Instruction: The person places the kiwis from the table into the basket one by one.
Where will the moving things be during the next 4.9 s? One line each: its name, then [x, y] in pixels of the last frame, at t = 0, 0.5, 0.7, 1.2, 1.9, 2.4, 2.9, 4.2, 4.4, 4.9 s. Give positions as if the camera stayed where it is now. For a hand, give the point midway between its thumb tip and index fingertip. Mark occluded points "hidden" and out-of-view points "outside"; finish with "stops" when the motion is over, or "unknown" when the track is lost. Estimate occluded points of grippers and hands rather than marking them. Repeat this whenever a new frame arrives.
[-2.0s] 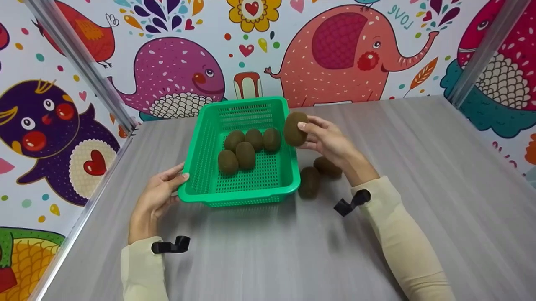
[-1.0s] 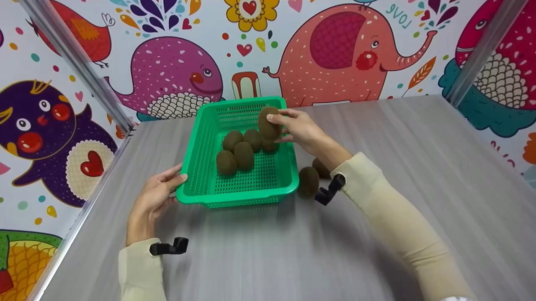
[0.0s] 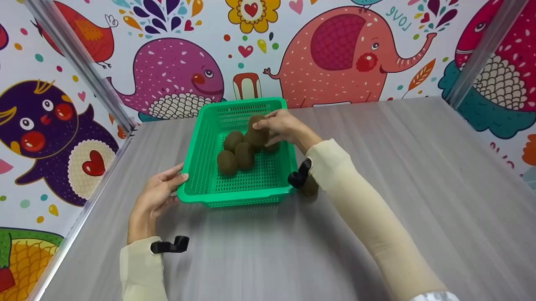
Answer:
brown kiwi: [258, 131] [261, 140] [261, 143] [260, 153] stops
right hand: [255, 128] [258, 139] [258, 140] [259, 141] [256, 137] [264, 141] [274, 147] [301, 144] [307, 144] [321, 143]

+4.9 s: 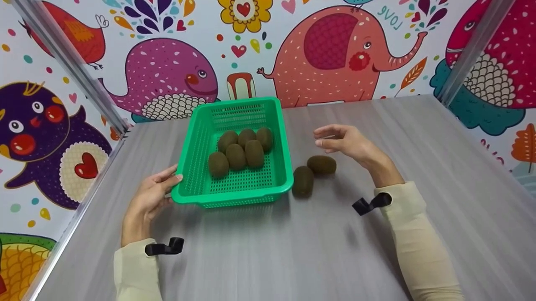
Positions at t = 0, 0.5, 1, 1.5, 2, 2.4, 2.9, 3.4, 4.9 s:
brown kiwi: [322, 165] [322, 165] [322, 165] [322, 165] [321, 164] [322, 164] [322, 160] [320, 154] [305, 145]
right hand: [315, 142] [318, 147] [321, 154] [320, 161] [318, 166] [318, 167] [320, 163] [320, 156] [305, 145]

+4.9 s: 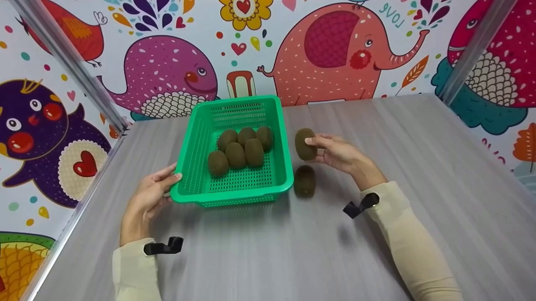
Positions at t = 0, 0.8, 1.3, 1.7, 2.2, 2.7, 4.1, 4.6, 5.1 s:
brown kiwi: [306, 145] [297, 144] [281, 145] [268, 142] [256, 137] [244, 135] [236, 171] [212, 184] [212, 184]
right hand: [305, 144] [295, 141] [280, 144] [266, 139] [253, 133] [239, 131] [227, 170] [230, 159] [237, 166]

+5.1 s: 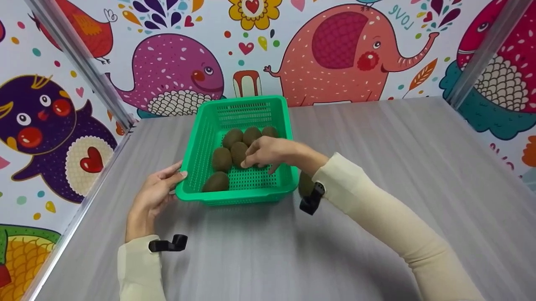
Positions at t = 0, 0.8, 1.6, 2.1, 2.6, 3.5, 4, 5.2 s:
right hand: [242, 165] [263, 161] [298, 158] [309, 163] [313, 165] [310, 175] [309, 178] [310, 173]

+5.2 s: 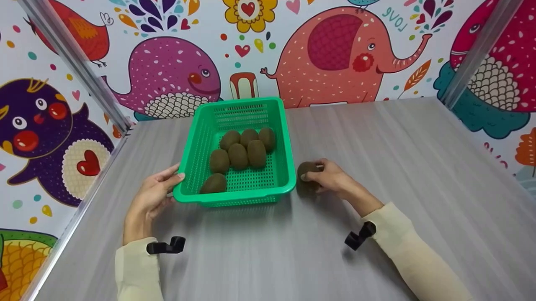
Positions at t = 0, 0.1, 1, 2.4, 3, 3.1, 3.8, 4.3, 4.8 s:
brown kiwi: [308, 177] [308, 175] [311, 160] [293, 152] [276, 154] [274, 156] [259, 163] [254, 172] [247, 174]
right hand: [308, 174] [308, 173] [310, 158] [292, 150] [273, 150] [269, 151] [254, 161] [249, 169] [242, 173]

